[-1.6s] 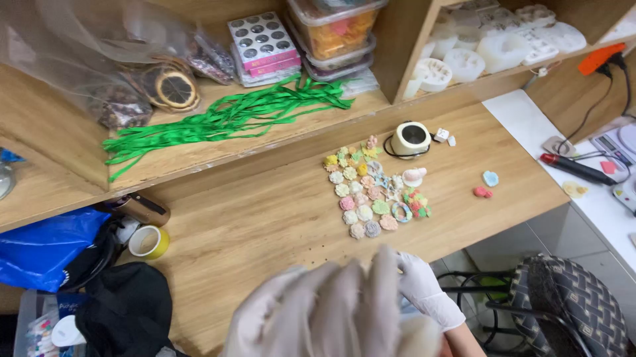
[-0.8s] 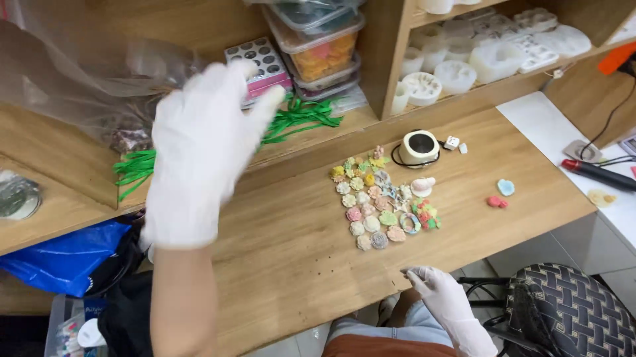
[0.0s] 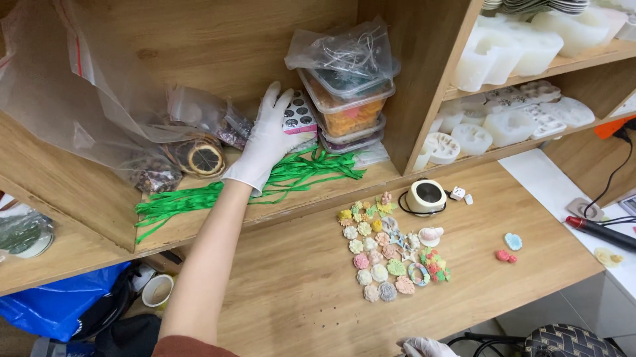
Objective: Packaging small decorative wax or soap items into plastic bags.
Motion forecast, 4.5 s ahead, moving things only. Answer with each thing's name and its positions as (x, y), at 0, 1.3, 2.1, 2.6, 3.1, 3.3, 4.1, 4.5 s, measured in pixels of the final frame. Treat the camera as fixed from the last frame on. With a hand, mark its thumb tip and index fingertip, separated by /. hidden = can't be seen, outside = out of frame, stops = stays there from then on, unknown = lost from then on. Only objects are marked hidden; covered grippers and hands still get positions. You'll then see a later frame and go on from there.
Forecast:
left hand: (311, 136)/(292, 90) (304, 132)/(295, 87) (307, 133)/(293, 83) (310, 146)/(304, 87) (304, 146)/(304, 85) (304, 136)/(305, 84) (304, 146)/(305, 90) (301, 132)/(298, 92)
right hand: (405, 346)/(401, 341) (393, 314)/(386, 305) (394, 306)/(388, 300) (395, 314)/(390, 310) (379, 276)/(372, 259) (331, 219)/(328, 189) (297, 179)/(309, 153) (298, 179)/(310, 155)

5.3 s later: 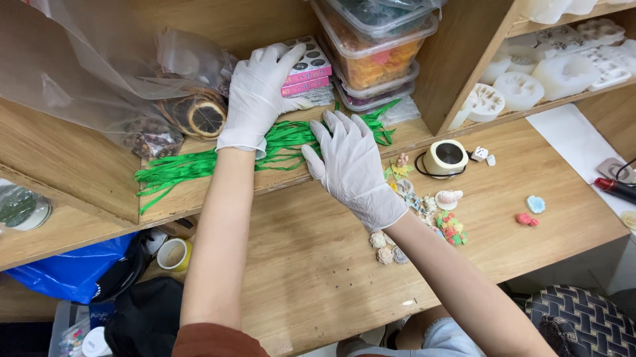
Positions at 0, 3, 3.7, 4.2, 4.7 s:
stack of pink boxes with round dark pictures: (303, 66) hidden hidden (303, 53) (305, 54)
right hand: (306, 150)/(315, 121) (316, 98)/(315, 91) (318, 91)/(327, 93) (314, 93)/(311, 89) (318, 83)/(321, 83)

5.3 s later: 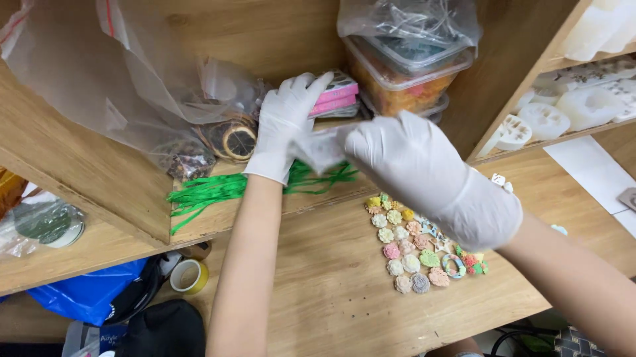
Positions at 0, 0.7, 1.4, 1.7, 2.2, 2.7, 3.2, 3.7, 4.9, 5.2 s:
stack of pink boxes with round dark pictures: (334, 92) (311, 108) stops
stack of small printed plastic bags: (324, 149) (471, 303) (414, 310) (372, 302) (249, 279) (228, 273) (235, 272) (241, 278) stops
single small printed plastic bag: hidden hidden hidden hidden hidden hidden hidden (279, 273) (398, 306) (399, 299)
left hand: (310, 106)/(325, 68) (312, 98)/(302, 82) (383, 313)/(381, 288) (361, 316)/(357, 296) (248, 289)/(244, 280) (244, 284)/(211, 279) (246, 278)/(245, 277) (267, 281)/(267, 282) (406, 311)/(369, 287) (429, 324)/(399, 284)
right hand: (355, 157)/(358, 152) (485, 323)/(467, 321) (434, 329)/(434, 320) (399, 343)/(391, 319) outside/(384, 322) outside/(376, 327) outside/(370, 330) (389, 328)/(383, 310) (435, 307)/(433, 304) (432, 311)/(427, 308)

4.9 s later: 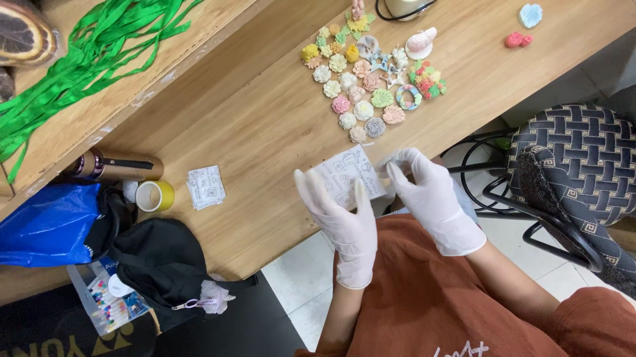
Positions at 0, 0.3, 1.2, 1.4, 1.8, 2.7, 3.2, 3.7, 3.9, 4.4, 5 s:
single small printed plastic bag: (348, 177) (351, 169) (352, 162) (357, 180) (363, 204) (366, 193) (389, 179) (391, 165) (403, 164) (403, 158) (397, 165)
left hand: (355, 179)/(306, 169) (386, 184)/(346, 154) (356, 181)/(320, 160) (376, 194)/(334, 165) (365, 193)/(324, 165) (344, 176)/(335, 161) (370, 154)/(341, 135) (384, 153)/(356, 136) (391, 152)/(367, 132) (405, 159)/(376, 135) (395, 175)/(374, 156)
right hand: (390, 166)/(390, 163) (387, 171)/(383, 169) (365, 198)/(367, 187) (371, 196)/(373, 188) (370, 204)/(374, 199) (364, 205)/(366, 181) (388, 181)/(396, 163) (394, 171)/(396, 170) (401, 166)/(402, 167) (415, 170)/(415, 160) (409, 176)/(407, 159)

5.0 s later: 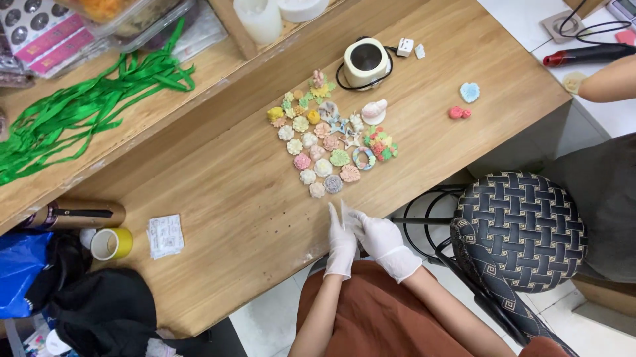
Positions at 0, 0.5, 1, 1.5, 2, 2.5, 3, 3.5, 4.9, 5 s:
single small printed plastic bag: (348, 215) (347, 216) (351, 226) (352, 227) (355, 227) (349, 229) stops
left hand: (349, 223)/(330, 203) (344, 216)/(326, 197) (346, 225)/(327, 199) (344, 228)/(335, 203) (355, 241)/(333, 210) (347, 230)/(325, 210) (346, 240)/(328, 208) (345, 229)/(331, 205) (352, 235)/(339, 223) (349, 233)/(332, 221)
right hand: (355, 228)/(353, 212) (359, 225)/(358, 209) (356, 228)/(361, 220) (355, 226)/(363, 224) (360, 227)/(361, 221) (354, 233)/(354, 228) (358, 227)/(356, 218) (358, 226)/(356, 218) (361, 233)/(365, 233) (362, 232)/(366, 233)

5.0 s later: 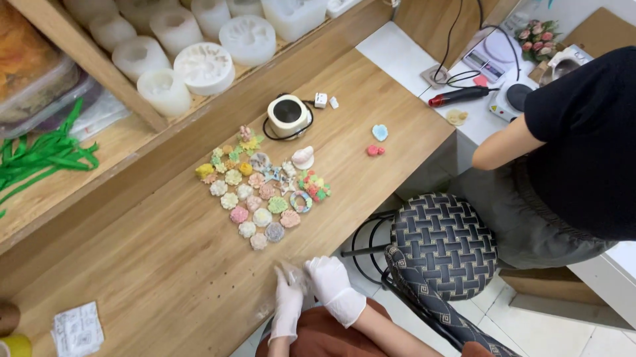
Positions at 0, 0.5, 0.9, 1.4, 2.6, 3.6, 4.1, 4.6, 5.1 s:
single small printed plastic bag: (296, 274) (296, 273) (295, 269) (299, 273) (297, 281) (289, 271) (281, 276) (217, 304) (213, 293)
left hand: (299, 277)/(281, 268) (286, 269)/(269, 260) (290, 266)/(266, 252) (294, 278)/(272, 259) (288, 278)/(282, 279) (263, 259)/(285, 255) (261, 264)/(277, 259) (189, 305)/(214, 289) (182, 295)/(202, 280)
right hand: (308, 274)/(312, 274) (305, 275)/(310, 272) (304, 272)/(310, 268) (309, 268)/(307, 266) (309, 275)/(311, 276) (294, 266)/(298, 264) (280, 275)/(282, 261) (261, 258)/(267, 234) (251, 251)/(257, 234)

